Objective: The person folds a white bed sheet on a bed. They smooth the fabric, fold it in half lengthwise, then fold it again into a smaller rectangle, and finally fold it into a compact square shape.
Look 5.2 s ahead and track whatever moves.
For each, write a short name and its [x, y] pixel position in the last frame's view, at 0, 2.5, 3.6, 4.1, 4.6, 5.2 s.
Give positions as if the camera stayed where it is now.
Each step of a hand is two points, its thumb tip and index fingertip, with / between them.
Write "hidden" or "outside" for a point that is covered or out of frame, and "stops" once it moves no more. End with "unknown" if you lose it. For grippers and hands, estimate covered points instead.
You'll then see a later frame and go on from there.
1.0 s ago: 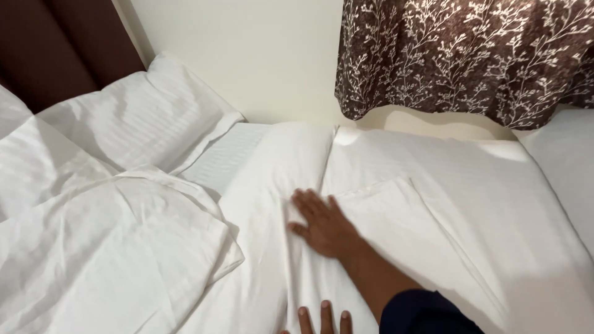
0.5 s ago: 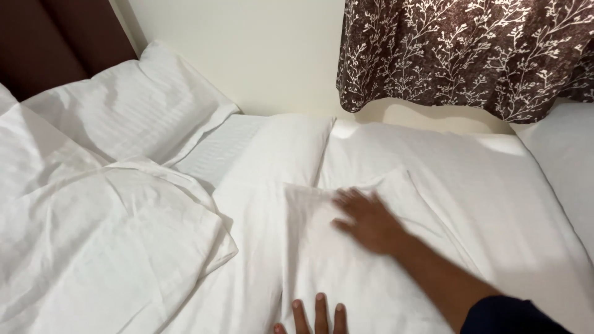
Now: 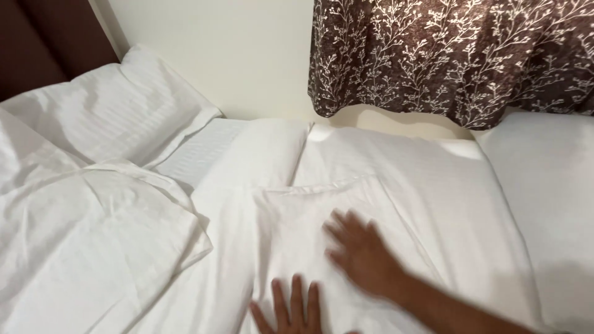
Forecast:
white folded bed sheet: [339, 278] [342, 244] [317, 125] [317, 277] [316, 297] [316, 297]
right hand: [330, 257]/[328, 227] [450, 117]/[448, 115] [540, 116]/[516, 91] [496, 327]/[457, 311] outside/[442, 317] outside/[369, 311]

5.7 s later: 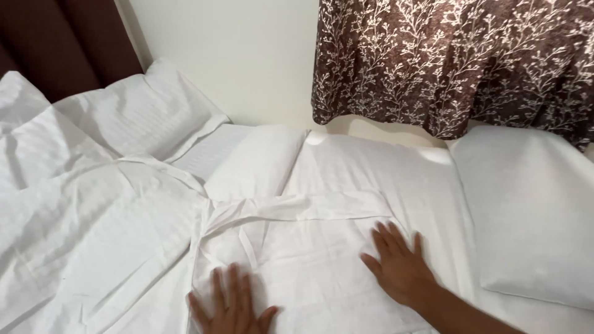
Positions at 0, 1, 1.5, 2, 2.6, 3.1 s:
white folded bed sheet: [306, 269] [306, 269] [295, 256] [300, 259] stops
left hand: [275, 306]/[240, 274] [239, 278]/[235, 254] [243, 238]/[220, 232] [270, 248]/[277, 234] [240, 238]/[221, 214] [243, 266]/[229, 238]
right hand: [359, 246]/[368, 211] [328, 246]/[333, 224] [353, 216]/[365, 211] [319, 224]/[315, 217] [365, 216]/[372, 199] [305, 247]/[305, 228]

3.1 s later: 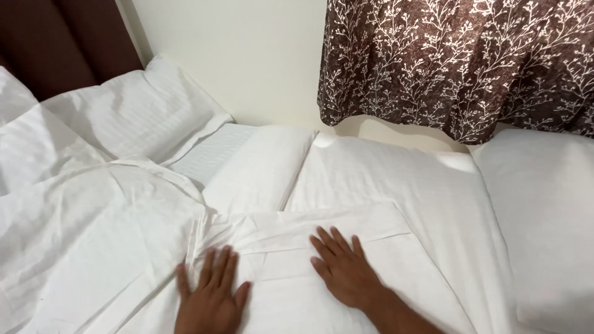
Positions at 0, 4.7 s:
white folded bed sheet: [306, 281] [340, 268]
left hand: [247, 282]/[232, 251] [341, 315]/[325, 291]
right hand: [314, 261]/[314, 239] [323, 219]/[341, 194]

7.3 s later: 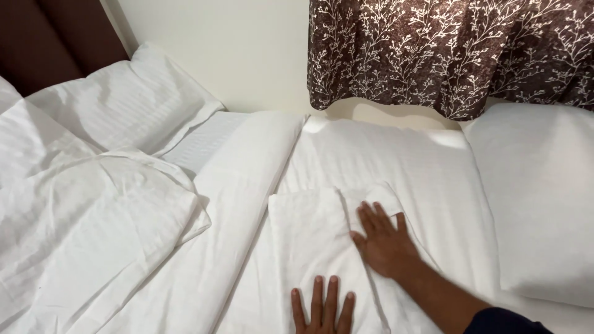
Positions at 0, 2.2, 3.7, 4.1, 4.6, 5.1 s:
white folded bed sheet: [348, 264] [377, 256] [369, 257] [374, 254] [382, 261] [382, 277]
left hand: [351, 314]/[347, 293] [432, 313]/[415, 301] unknown
right hand: [351, 236]/[359, 213] [387, 216]/[401, 186] [399, 205]/[411, 205] [399, 219]/[393, 232] [419, 255]/[412, 261] [360, 255]/[361, 228]

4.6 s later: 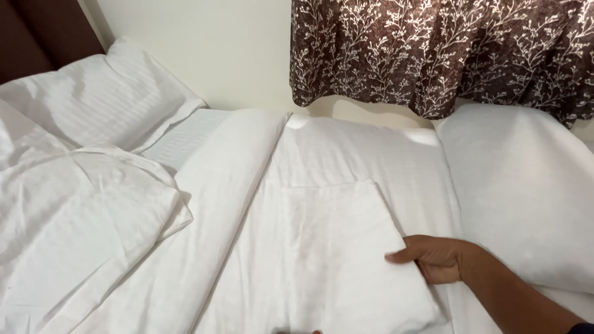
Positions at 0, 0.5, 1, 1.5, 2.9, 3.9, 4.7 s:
white folded bed sheet: [351, 258] [348, 274] [348, 274] [348, 274] [348, 274] [346, 274] [298, 257]
right hand: [387, 250]/[381, 256] [328, 252]/[330, 225] [373, 226]/[374, 206] [366, 224]/[371, 203] [329, 206]/[333, 186] [333, 210]/[341, 193] [352, 211]/[369, 193]

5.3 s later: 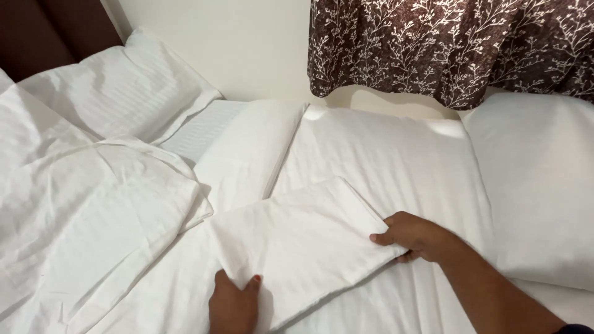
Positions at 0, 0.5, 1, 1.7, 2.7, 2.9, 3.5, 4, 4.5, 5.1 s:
left hand: [254, 277]/[224, 279] [298, 284]/[267, 251] [309, 303]/[276, 266] [286, 255]/[262, 225] [255, 285]/[209, 263] [288, 295]/[244, 266] unknown
right hand: [369, 239]/[378, 241] [306, 252]/[303, 231] [341, 220]/[357, 197] [309, 228]/[316, 205] [346, 225]/[356, 203] [306, 237]/[308, 212] [351, 223]/[364, 201] [320, 234]/[326, 209] [274, 248]/[280, 216] [270, 251]/[275, 226]

